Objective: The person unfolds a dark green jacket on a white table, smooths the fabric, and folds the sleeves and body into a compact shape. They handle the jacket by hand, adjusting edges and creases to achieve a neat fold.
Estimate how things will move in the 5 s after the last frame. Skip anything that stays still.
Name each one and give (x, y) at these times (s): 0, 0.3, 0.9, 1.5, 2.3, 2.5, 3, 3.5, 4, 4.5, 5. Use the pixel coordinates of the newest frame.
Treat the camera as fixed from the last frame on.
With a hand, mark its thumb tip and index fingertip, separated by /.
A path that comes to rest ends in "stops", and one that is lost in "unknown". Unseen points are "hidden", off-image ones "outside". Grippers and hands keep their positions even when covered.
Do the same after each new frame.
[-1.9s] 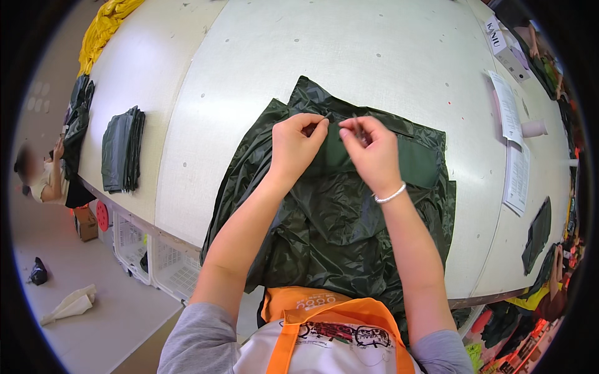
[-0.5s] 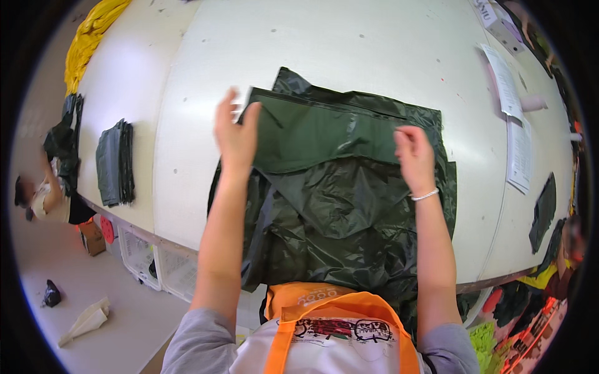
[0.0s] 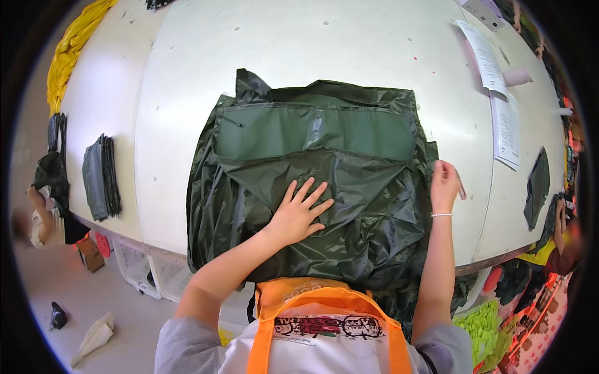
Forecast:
dark green jacket: (314, 192) (310, 193) (310, 194) (315, 195) (306, 196) (311, 197) (314, 194) (315, 189) (313, 189) (318, 180) (318, 180)
left hand: (322, 227)/(332, 200) (260, 163)/(246, 147) (264, 134)/(248, 112) (322, 169)/(333, 150) (317, 168)/(317, 162) (318, 163)/(315, 154) (310, 151)/(313, 144) (310, 140)/(313, 135) (317, 121)/(316, 114) (311, 81)/(310, 80) (309, 76)/(308, 74)
right hand: (435, 163)/(443, 160) (409, 151)/(420, 148) (394, 147)/(403, 129) (331, 228)/(329, 193) (329, 175)/(330, 167) (335, 157)/(336, 158) (321, 156)/(328, 153) (323, 143)/(325, 140) (326, 128)/(326, 118) (329, 116)/(342, 93) (325, 121)/(328, 104)

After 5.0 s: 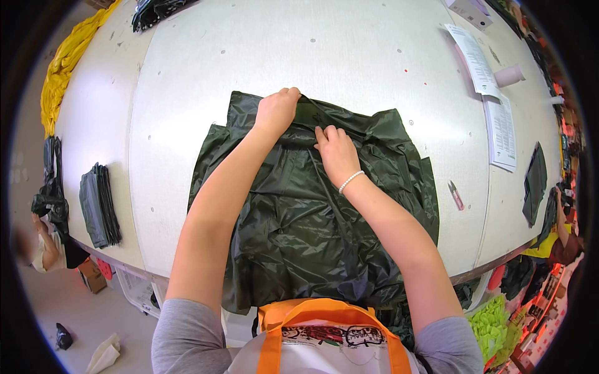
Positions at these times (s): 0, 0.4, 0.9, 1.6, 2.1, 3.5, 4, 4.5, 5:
dark green jacket: (314, 206) (311, 206) (310, 206) (308, 206) (321, 209) (340, 204) stops
left hand: (298, 100)/(298, 97) (288, 124)/(294, 116) (281, 105)/(279, 102) (287, 110)/(295, 104) (350, 144)/(351, 117) (369, 118)/(360, 119) (363, 120)/(359, 120) (364, 114)/(357, 112) (370, 105)/(360, 105)
right hand: (318, 145)/(319, 128) (320, 122)/(328, 120) (321, 114)/(329, 114) (313, 122)/(324, 122) (362, 129)/(365, 118) (374, 124)/(376, 124) (372, 125)/(377, 122) (378, 123)/(379, 120) (380, 117)/(381, 114)

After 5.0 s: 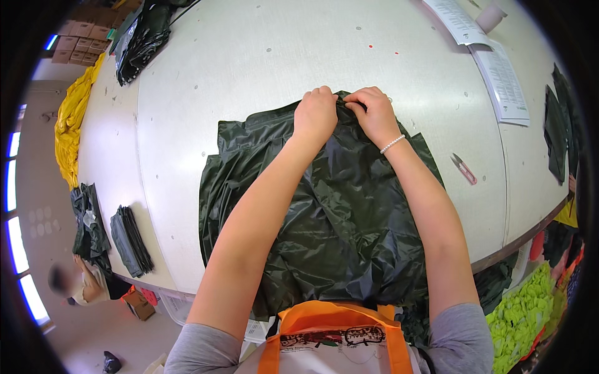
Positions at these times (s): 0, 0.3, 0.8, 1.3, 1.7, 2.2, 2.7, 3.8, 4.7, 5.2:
dark green jacket: (328, 206) (331, 205) (329, 204) (329, 204) (327, 206) (320, 205) (311, 225) (279, 330) (290, 326) (330, 239)
pink thread snips: (463, 169) (463, 169) (463, 169) (463, 169) (463, 169) (463, 169) (451, 148) (234, 303) (240, 299) (421, 137)
left hand: (335, 96)/(326, 100) (341, 98)/(334, 100) (345, 105)/(342, 104) (305, 106)/(300, 109) (274, 113)/(270, 116) (226, 146)/(205, 144) (216, 169)/(222, 168) (227, 289)/(235, 280) (240, 281)/(240, 272) (219, 201)/(186, 189)
right hand: (350, 105)/(349, 102) (349, 105)/(348, 101) (356, 104)/(357, 102) (361, 107)/(362, 106) (362, 104)/(363, 103) (416, 120)/(418, 110) (447, 157)/(451, 148) (244, 287)/(251, 269) (253, 288)/(259, 276) (414, 140)/(415, 133)

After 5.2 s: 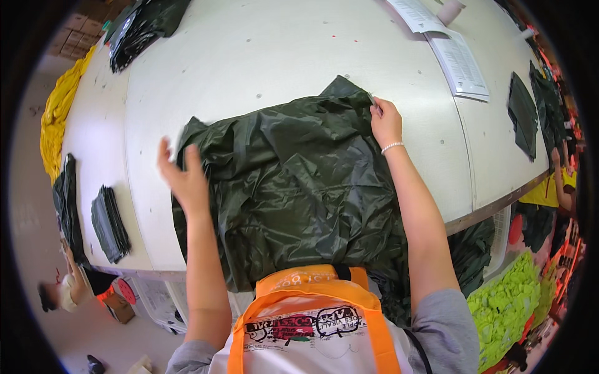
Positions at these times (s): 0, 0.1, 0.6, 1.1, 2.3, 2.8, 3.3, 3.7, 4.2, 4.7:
dark green jacket: (295, 187) (302, 183) (319, 166) (322, 166) (323, 179) (318, 181) (319, 179) (319, 180) (316, 180) (306, 183)
pink thread snips: (374, 102) (374, 95) (385, 85) (381, 76) (365, 100) (374, 99) (373, 99) (386, 87) (417, 85) (453, 123)
left hand: (198, 146)/(171, 138) (256, 117)/(232, 95) (358, 90)/(353, 89) (354, 91)/(353, 88) (345, 100)/(339, 94) (343, 102)/(340, 96) (348, 104)/(344, 96) (347, 106)/(344, 98) (330, 109)/(319, 87) (324, 149)/(312, 147)
right hand: (369, 107)/(370, 101) (368, 98)/(371, 94) (367, 91)/(365, 88) (369, 82)/(367, 87) (360, 108)/(358, 110) (366, 106)/(369, 105) (368, 106)/(373, 109) (372, 100)/(376, 100) (409, 88)/(413, 92) (379, 148)/(390, 133)

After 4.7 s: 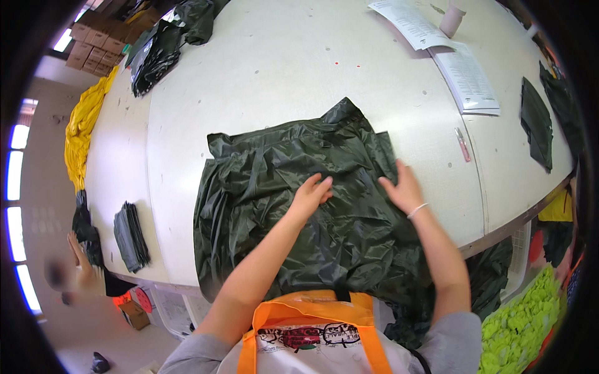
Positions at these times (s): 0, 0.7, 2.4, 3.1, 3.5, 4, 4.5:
dark green jacket: (314, 210) (286, 309) (193, 210) (268, 180) (249, 205) (260, 211) (284, 196)
left hand: (329, 178)/(321, 175) outside unknown
right hand: (387, 176)/(399, 160) (312, 241)/(301, 229) unknown

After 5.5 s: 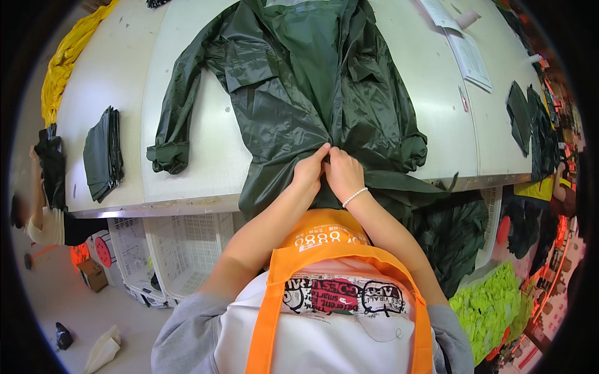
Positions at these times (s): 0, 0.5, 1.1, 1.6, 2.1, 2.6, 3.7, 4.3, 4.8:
dark green jacket: (314, 98) (316, 100) (313, 104) (315, 106) (315, 110) (309, 118) (306, 119) (312, 119) (306, 112)
left hand: (326, 145)/(329, 150) (326, 146)/(327, 152) (318, 151)/(323, 152) (321, 155)/(325, 156) (321, 202)/(321, 214) (326, 236)/(331, 245) (224, 175)/(228, 184) (206, 181)/(200, 186) (205, 187)/(191, 182)
right hand: (327, 161)/(333, 157) (334, 159)/(332, 161) (333, 155)/(332, 158) (332, 157)/(331, 159) (338, 130)/(333, 128) (303, 11)/(303, 9) (405, 168)/(406, 173) (446, 155)/(441, 153) (433, 150)/(438, 150)

